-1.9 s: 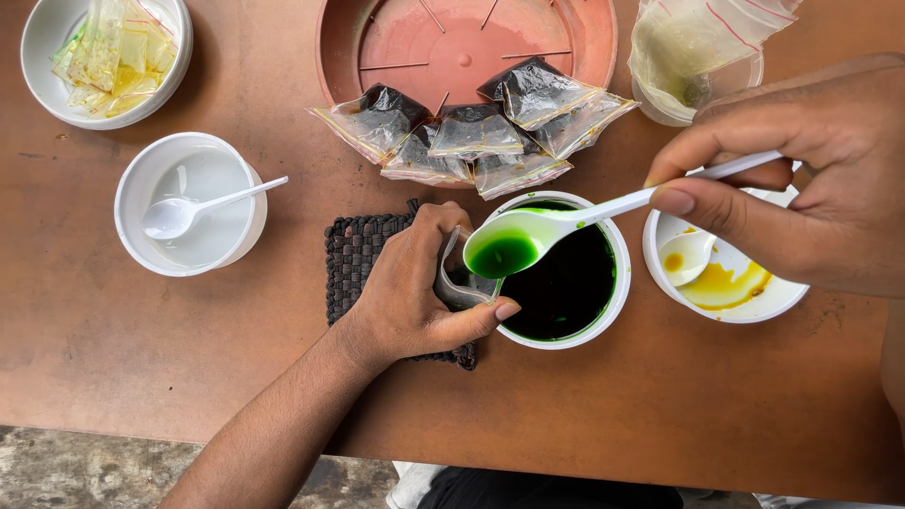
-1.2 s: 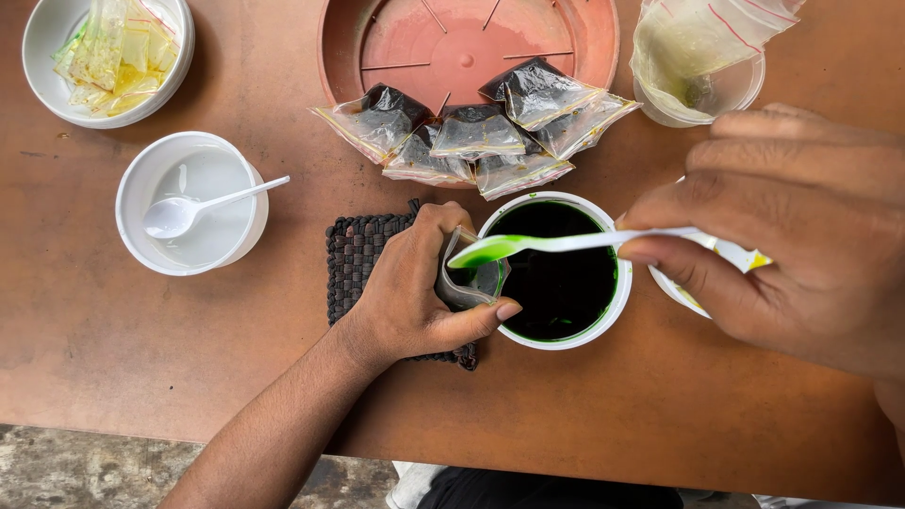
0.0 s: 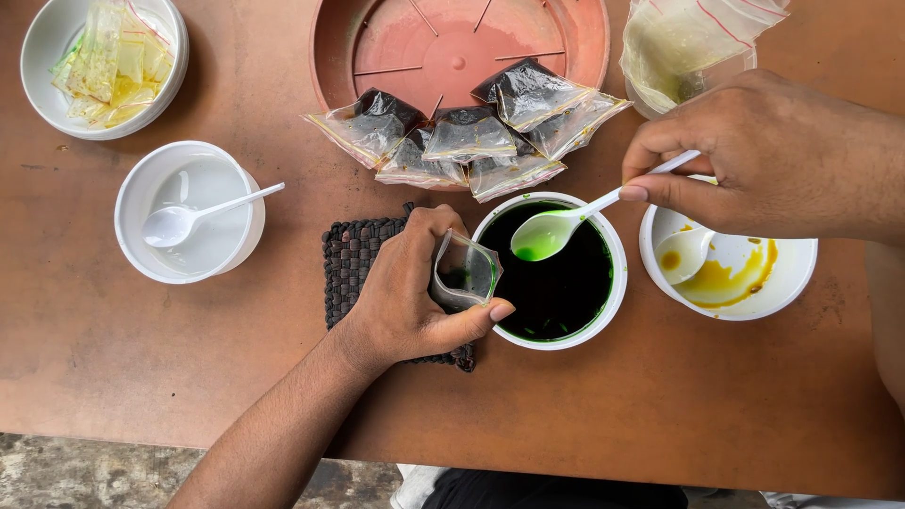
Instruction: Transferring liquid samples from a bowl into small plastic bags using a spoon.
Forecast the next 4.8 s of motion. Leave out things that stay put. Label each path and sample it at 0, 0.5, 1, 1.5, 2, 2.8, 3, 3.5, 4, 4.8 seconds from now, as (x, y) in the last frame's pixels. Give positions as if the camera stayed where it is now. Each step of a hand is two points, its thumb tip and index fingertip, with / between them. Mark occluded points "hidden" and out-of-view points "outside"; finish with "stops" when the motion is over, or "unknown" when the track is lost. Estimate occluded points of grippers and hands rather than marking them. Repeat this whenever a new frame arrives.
white plastic spoon with green stain: (594, 206) (586, 233) (592, 248) (605, 237) (626, 197) (579, 232) (575, 227) (573, 238) (626, 208) (598, 223)
right hand: (635, 190)/(644, 197) (621, 214)/(639, 226) (618, 229)/(629, 241) (644, 209)/(649, 219) (671, 170)/(678, 177) (647, 227)/(632, 213) (647, 229)/(634, 210) (652, 240)/(642, 213) (668, 186)/(676, 188) (633, 206)/(644, 213)

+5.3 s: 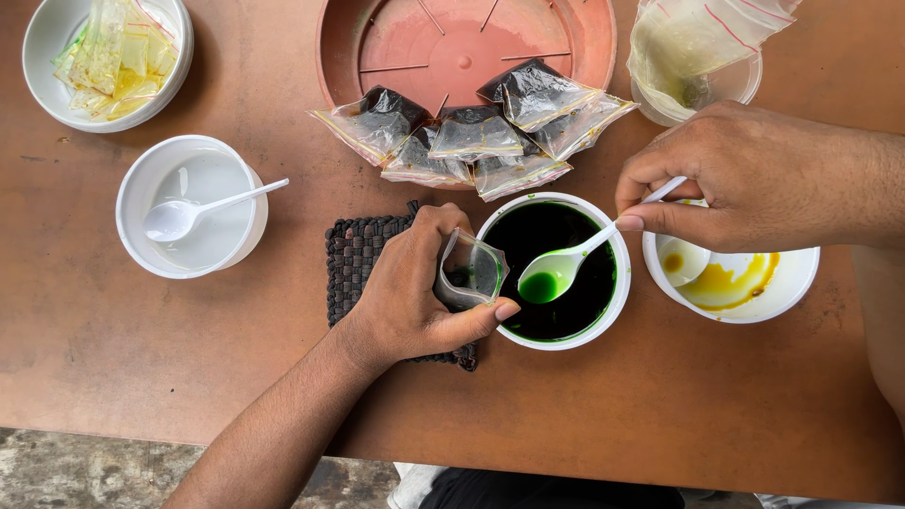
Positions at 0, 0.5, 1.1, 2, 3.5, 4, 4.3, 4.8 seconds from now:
white plastic spoon with green stain: (594, 242) (621, 228) (625, 203) (551, 264) (646, 370) (626, 338) stops
small clear zip bag: (471, 270) (471, 270) (468, 270) (467, 273) (462, 276) (455, 285) (453, 278) (457, 275)
white bowl with yellow residue: (731, 264) (731, 264) (731, 264) (731, 264) (731, 264) (731, 264) (731, 261) (739, 195)
left hand: (511, 307)/(467, 237) (509, 307)/(466, 240) (510, 306)/(467, 236) (506, 300)/(466, 237) (514, 298)/(468, 244) (500, 315)/(454, 264) (499, 304)/(454, 257) (499, 300)/(458, 251)
right hand: (623, 223)/(640, 239) (663, 204)/(666, 213) (666, 179)/(678, 188) (613, 235)/(634, 231) (667, 325)/(660, 323) (822, 311)/(810, 255) (707, 353)/(799, 191) (725, 289)/(819, 168)

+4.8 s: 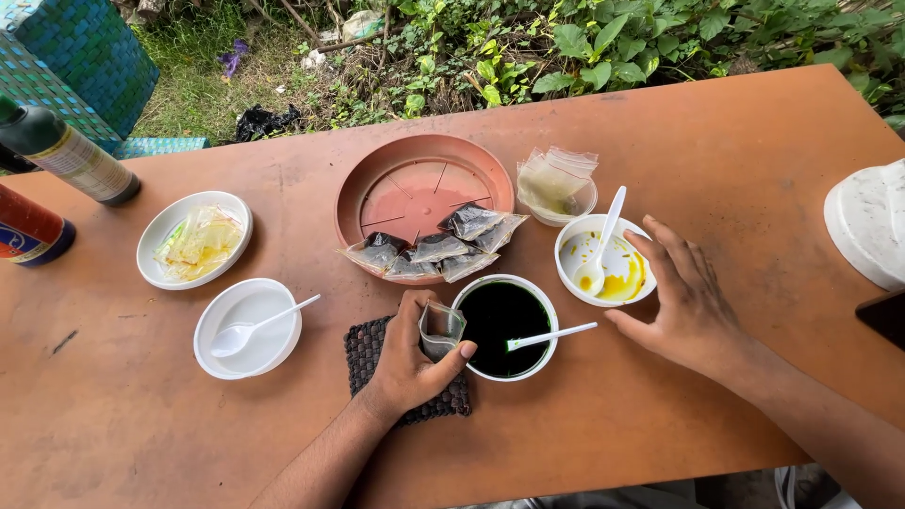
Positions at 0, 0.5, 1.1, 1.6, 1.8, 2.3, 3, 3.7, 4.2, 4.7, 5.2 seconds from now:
white plastic spoon with green stain: (544, 336) (544, 336) (540, 339) (533, 323) (538, 323) (533, 306) (547, 312) (538, 311) (534, 307) (535, 301) (543, 278)
small clear zip bag: (441, 329) (443, 331) (444, 329) (445, 326) (444, 328) (443, 321) (436, 312) (434, 320) (440, 310) stops
left hand: (470, 340)/(440, 316) (473, 342)/(441, 320) (474, 340)/(445, 315) (474, 338)/(445, 313) (473, 337)/(443, 312) (470, 330)/(444, 309) (460, 311)/(441, 294) (454, 323)/(440, 306) (466, 323)/(442, 290) (469, 323)/(442, 293) (474, 327)/(443, 296)
right hand: (618, 318)/(630, 236) (597, 341)/(592, 319) (585, 344)/(575, 333) (566, 314)/(554, 306) (575, 306)/(557, 303) (577, 298)/(558, 298) (591, 295)/(569, 294) (588, 290)/(568, 294) (586, 289)/(568, 293) (590, 286)/(572, 291) (613, 265)/(593, 270)

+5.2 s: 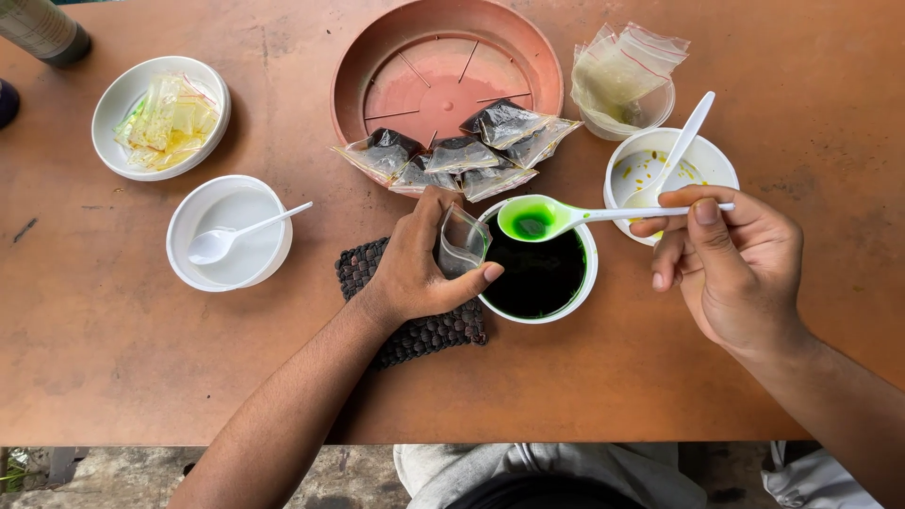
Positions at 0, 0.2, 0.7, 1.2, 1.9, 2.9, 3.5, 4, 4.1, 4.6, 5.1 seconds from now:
white plastic spoon with green stain: (605, 213) (586, 203) (557, 228) (536, 260) (617, 221) (585, 223) (583, 225) (588, 229) (580, 230) (552, 251) (574, 227)
right hand: (700, 202)/(663, 204) (683, 194)/(646, 197) (645, 235)/(614, 228) (611, 300)/(586, 276) (713, 225)/(688, 225) (666, 201)/(638, 209) (663, 197)/(637, 207) (686, 211)/(654, 222) (678, 222)/(646, 227) (638, 278)/(610, 264) (673, 243)/(642, 238)

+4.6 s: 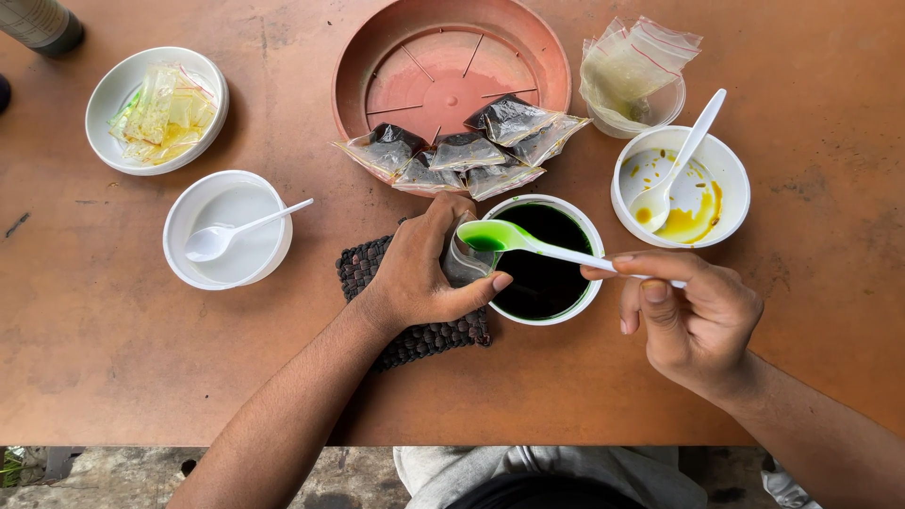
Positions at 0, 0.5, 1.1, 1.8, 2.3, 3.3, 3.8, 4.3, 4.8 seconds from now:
white plastic spoon with green stain: (561, 253) (584, 228) (589, 222) (581, 237) (590, 251) (603, 255) (586, 233) (572, 245) (542, 272)
right hand: (651, 283)/(621, 267) (688, 247)/(654, 240) (667, 210)/(640, 221) (661, 209)/(632, 222) (670, 203)/(642, 223) (693, 196)/(673, 221) (696, 209)/(659, 225) (670, 262)/(631, 251) (641, 315)/(597, 297)

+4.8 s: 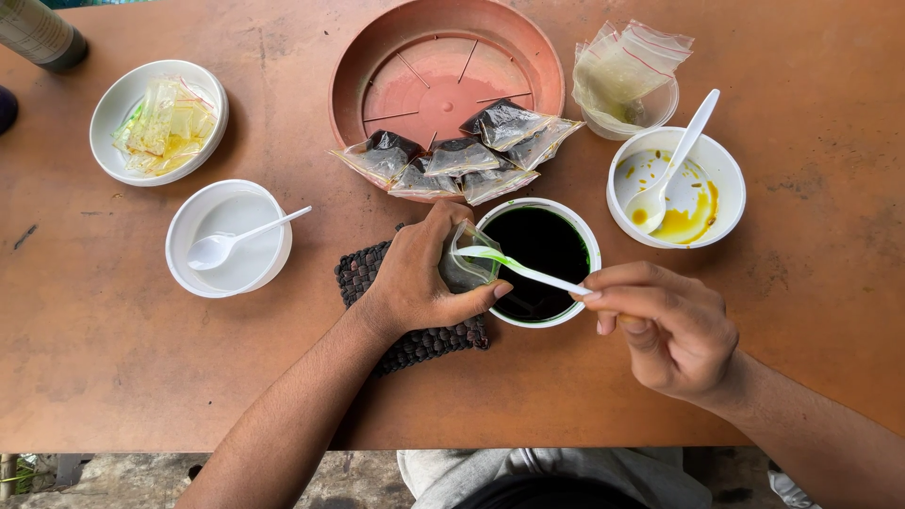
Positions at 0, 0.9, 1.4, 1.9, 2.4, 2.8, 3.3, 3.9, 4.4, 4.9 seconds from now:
white plastic spoon with green stain: (534, 274) (585, 225) (576, 227) (579, 247) (586, 265) (587, 267) (596, 252) (580, 236) (553, 267) (585, 231)
right hand: (632, 316)/(590, 298) (676, 199)/(647, 220) (673, 201)/(639, 212) (661, 203)/(631, 218) (659, 201)/(638, 227) (663, 200)/(643, 228) (684, 195)/(666, 221) (688, 210)/(651, 226) (649, 293)/(611, 275) (701, 232)/(654, 229)

